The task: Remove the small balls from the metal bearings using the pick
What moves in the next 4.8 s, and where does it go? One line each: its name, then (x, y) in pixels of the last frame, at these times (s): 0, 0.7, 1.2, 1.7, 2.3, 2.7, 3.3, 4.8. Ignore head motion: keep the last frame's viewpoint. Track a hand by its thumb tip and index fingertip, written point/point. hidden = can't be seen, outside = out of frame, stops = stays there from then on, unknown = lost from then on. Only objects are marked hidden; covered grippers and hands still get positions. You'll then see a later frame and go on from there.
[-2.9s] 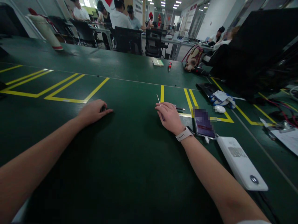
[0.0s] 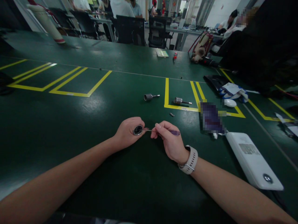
purple-handled pick: (163, 131) (160, 136) (163, 131) (163, 133) (163, 134) (164, 135) (162, 134) (155, 139)
left hand: (146, 129)/(141, 132) (145, 129)/(142, 132) (146, 129)/(141, 132) (143, 125)/(139, 129) (142, 126)/(139, 129) (142, 126)/(140, 129) (142, 126)/(140, 129) (140, 127)/(139, 129)
right hand: (155, 126)/(154, 133) (151, 132)/(150, 139) (155, 125)/(153, 132) (157, 126)/(155, 135) (156, 127)/(156, 137) (156, 127)/(158, 138) (155, 126)/(157, 137) (148, 141)/(145, 141)

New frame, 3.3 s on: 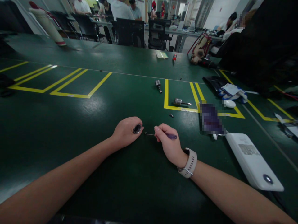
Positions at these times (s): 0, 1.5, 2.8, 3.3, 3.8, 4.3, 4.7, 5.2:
purple-handled pick: (162, 135) (154, 140) (155, 135) (158, 129) (155, 128) (155, 128) (156, 128) (156, 131)
right hand: (155, 127)/(157, 138) (147, 142)/(145, 142) (150, 134)/(145, 135) (154, 128)/(150, 128) (156, 125)/(151, 126) (154, 126)/(151, 126) (159, 126)/(156, 127) (152, 131)/(146, 132)

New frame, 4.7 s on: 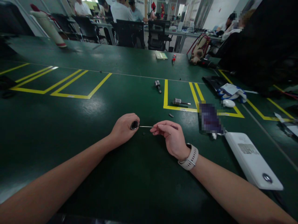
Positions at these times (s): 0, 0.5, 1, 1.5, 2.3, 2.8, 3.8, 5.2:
purple-handled pick: (156, 128) (156, 130) (158, 131) (161, 130) (162, 129) (155, 134) (157, 127) (154, 128)
tiny metal ring: hidden hidden hidden (143, 128) (151, 126) stops
right hand: (158, 125)/(155, 126) (151, 131)/(146, 131) (155, 130)/(150, 133) (158, 128)/(155, 133) (160, 126)/(158, 131) (151, 134)/(145, 136) (153, 127)/(149, 126) (155, 125)/(152, 126)

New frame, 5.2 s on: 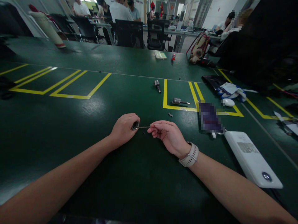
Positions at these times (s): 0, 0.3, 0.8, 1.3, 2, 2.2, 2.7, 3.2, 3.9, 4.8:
purple-handled pick: (154, 128) (154, 125) (155, 129) (160, 127) (167, 120) (167, 120) (127, 161) (127, 162) (142, 127) (178, 137)
metal bearing socket with shank: (135, 125) (135, 124) (136, 125) (135, 125) (125, 120) (125, 119) (124, 120) (125, 120) (120, 118) (136, 110)
left hand: (136, 124)/(137, 127) (135, 124)/(137, 125) (134, 124)/(136, 126) (134, 124)/(136, 125) (133, 126)/(126, 121) (133, 127)/(127, 121) (123, 109)/(125, 108) (127, 113)/(129, 110) (123, 124)/(122, 119) (143, 112)/(142, 102)
right hand: (155, 125)/(151, 125) (158, 123)/(155, 124) (151, 129)/(147, 129) (157, 124)/(154, 126) (162, 119)/(161, 117) (163, 119)/(161, 118) (134, 176)/(132, 174) (133, 175)/(130, 172) (138, 133)/(136, 127) (177, 136)/(170, 136)

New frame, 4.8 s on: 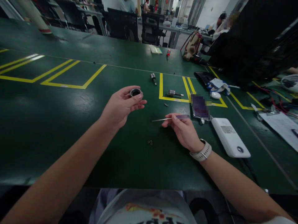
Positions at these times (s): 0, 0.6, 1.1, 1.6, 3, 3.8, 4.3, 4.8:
purple-handled pick: (172, 118) (166, 128) (170, 133) (172, 132) (169, 130) (171, 128) (176, 133) (171, 136)
metal bearing socket with shank: (136, 94) (141, 104) (143, 107) (148, 115) (147, 116) (148, 115) (150, 118) (151, 122)
tiny metal ring: (151, 141) (152, 139) (151, 134) hidden hidden hidden hidden hidden
left hand: (142, 96)/(141, 88) (142, 106)/(145, 99) (145, 110)/(148, 101) (152, 118)/(154, 109) (150, 116)/(151, 108) (151, 116)/(151, 110) (154, 119)/(155, 112) (155, 121)/(158, 116)
right hand: (172, 117)/(166, 117) (163, 126)/(162, 134) (165, 135)/(162, 138) (167, 135)/(162, 131) (165, 128)/(164, 135) (167, 124)/(167, 131) (170, 136)/(166, 132) (164, 138)/(159, 133)

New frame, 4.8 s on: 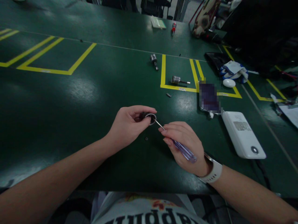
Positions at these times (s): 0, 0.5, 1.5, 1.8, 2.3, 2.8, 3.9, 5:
purple-handled pick: (175, 141) (181, 135) (178, 142) (180, 140) (176, 144) (181, 135) (170, 138) (172, 128)
metal bearing socket with shank: (149, 119) (145, 114) (147, 109) (153, 117) (153, 121) (149, 114) (146, 122) (147, 125)
tiny metal ring: (147, 139) (147, 139) (151, 131) (155, 116) hidden hidden hidden hidden
left hand: (155, 119)/(159, 112) (151, 114)/(153, 105) (150, 112)/(149, 102) (155, 119)/(158, 109) (155, 120)/(160, 114) (152, 120)/(157, 106) (153, 121)/(149, 123) (152, 123)/(151, 125)
right hand: (166, 142)/(159, 137) (172, 135)/(166, 135) (169, 143)/(165, 146) (172, 142)/(167, 140) (166, 143)/(162, 140) (173, 138)/(168, 135) (165, 141)/(159, 138) (171, 128)/(167, 129)

